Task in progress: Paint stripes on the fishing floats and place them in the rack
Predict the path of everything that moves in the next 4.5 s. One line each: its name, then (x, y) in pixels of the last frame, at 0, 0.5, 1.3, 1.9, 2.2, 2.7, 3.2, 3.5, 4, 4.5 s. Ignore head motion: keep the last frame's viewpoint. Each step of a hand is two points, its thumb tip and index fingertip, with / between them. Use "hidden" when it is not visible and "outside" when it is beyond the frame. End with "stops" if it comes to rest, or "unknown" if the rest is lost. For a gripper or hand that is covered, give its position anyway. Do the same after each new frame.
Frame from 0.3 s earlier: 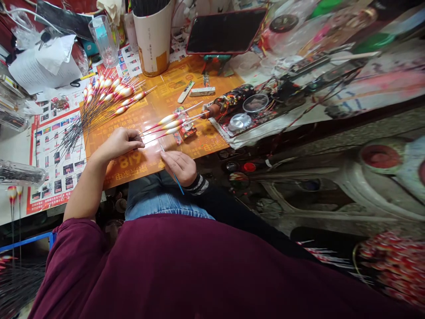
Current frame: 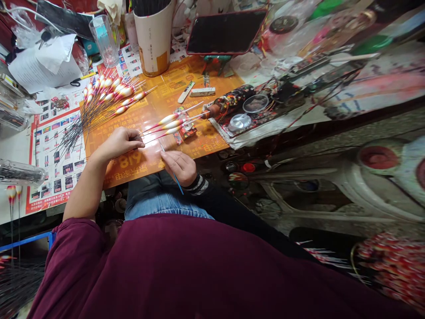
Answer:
blue-handled paintbrush: (173, 172) (174, 172) (200, 173) (314, 121) (288, 114) (288, 114) (329, 114) (350, 119) (326, 129) (249, 165)
bunch of red-and-white fishing floats: (171, 124) (171, 122) (110, 99) (134, 105) (131, 105) (137, 104) (149, 113) (153, 116) (157, 118) (163, 119)
left hand: (144, 146)/(139, 148) (144, 145)/(140, 147) (102, 118)/(100, 116) (117, 128)/(111, 129) (114, 126)/(109, 128) (123, 128)/(119, 129) (131, 135)/(127, 136) (133, 137)/(130, 138) (137, 138)/(133, 139) (142, 138)/(137, 141)
right hand: (164, 164)/(158, 156) (164, 164)/(158, 156) (187, 163)/(183, 153) (283, 111)/(264, 114) (261, 111)/(249, 115) (259, 111)/(248, 114) (287, 107)/(270, 112) (298, 109)/(281, 111) (288, 119)/(273, 118) (228, 152)/(218, 147)

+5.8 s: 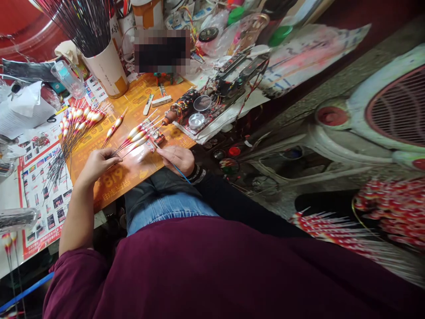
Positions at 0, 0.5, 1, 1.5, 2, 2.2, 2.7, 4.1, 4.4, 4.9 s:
blue-handled paintbrush: hidden hidden (171, 163) (171, 163) (172, 164) (171, 164) (158, 181) (154, 182) stops

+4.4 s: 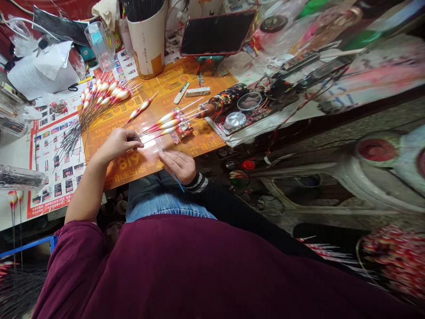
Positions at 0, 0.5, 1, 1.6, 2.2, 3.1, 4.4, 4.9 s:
blue-handled paintbrush: (172, 172) (171, 171) (173, 173) (173, 171) (176, 167) (193, 162) hidden (175, 169)
bunch of red-and-white fishing floats: (169, 123) (168, 123) (159, 112) (141, 103) (143, 105) (160, 120) (162, 119) (164, 120)
left hand: (144, 146)/(139, 148) (144, 146)/(139, 148) (136, 139)/(134, 143) (124, 123)/(122, 128) (125, 129)/(121, 133) (137, 141)/(129, 146) (140, 141)/(134, 145) (141, 143)/(135, 146)
right hand: (163, 162)/(157, 157) (163, 162)/(158, 156) (164, 164)/(158, 158) (164, 163)/(158, 158) (164, 161)/(159, 155) (181, 152)/(175, 145) unknown

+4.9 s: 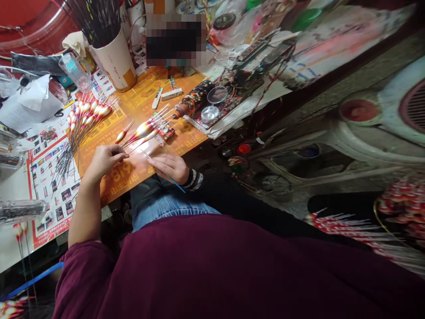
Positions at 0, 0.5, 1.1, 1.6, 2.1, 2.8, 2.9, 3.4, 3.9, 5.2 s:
bunch of red-and-white fishing floats: (145, 130) (147, 131) (148, 132) (148, 131) (148, 131) (147, 129) (145, 127) (114, 120) (123, 123) (146, 125)
left hand: (129, 155)/(124, 159) (129, 157)/(127, 160) (130, 157)/(126, 161) (130, 158)/(126, 161) (131, 158)/(127, 160) (129, 156)/(125, 160) (127, 155)/(122, 159) (103, 148)/(104, 153) (114, 152)/(110, 155) (131, 152)/(125, 158)

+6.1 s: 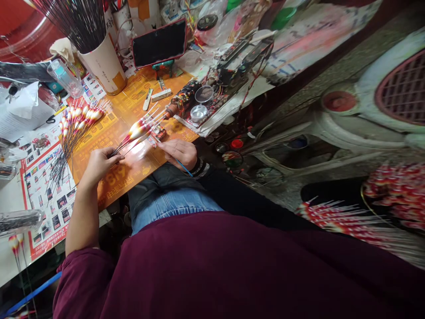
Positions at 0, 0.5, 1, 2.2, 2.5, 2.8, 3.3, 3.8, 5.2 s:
blue-handled paintbrush: (173, 156) (159, 179) (156, 179) (156, 178) (157, 178) (157, 177) (157, 178) (160, 179) (163, 187)
bunch of red-and-white fishing floats: (137, 129) (136, 134) (136, 135) (136, 136) (136, 136) (136, 136) (136, 136) (128, 136) hidden
left hand: (124, 156)/(118, 163) (124, 158)/(119, 163) (125, 159)/(122, 163) (125, 159)/(122, 163) (126, 159)/(122, 164) (126, 159)/(122, 164) (126, 159)/(122, 164) (120, 159)/(117, 164) outside
right hand: (164, 151)/(158, 146) (148, 172)/(140, 169) (146, 172)/(138, 167) (148, 171)/(139, 167) (147, 171)/(139, 166) (148, 171)/(140, 166) (148, 170)/(140, 166) (152, 173)/(142, 170) (149, 178)/(143, 180)

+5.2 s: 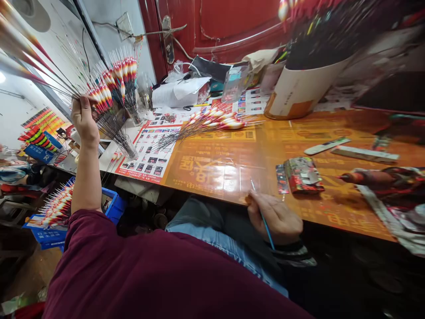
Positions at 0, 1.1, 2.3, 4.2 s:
blue-handled paintbrush: (263, 217) (263, 218) (253, 149) (239, 142)
bunch of red-and-white fishing floats: (23, 49) hidden (98, 95) (98, 95)
right hand: (251, 197)/(248, 191) (251, 197)/(250, 190) (232, 140)/(224, 131) (232, 134)/(223, 125)

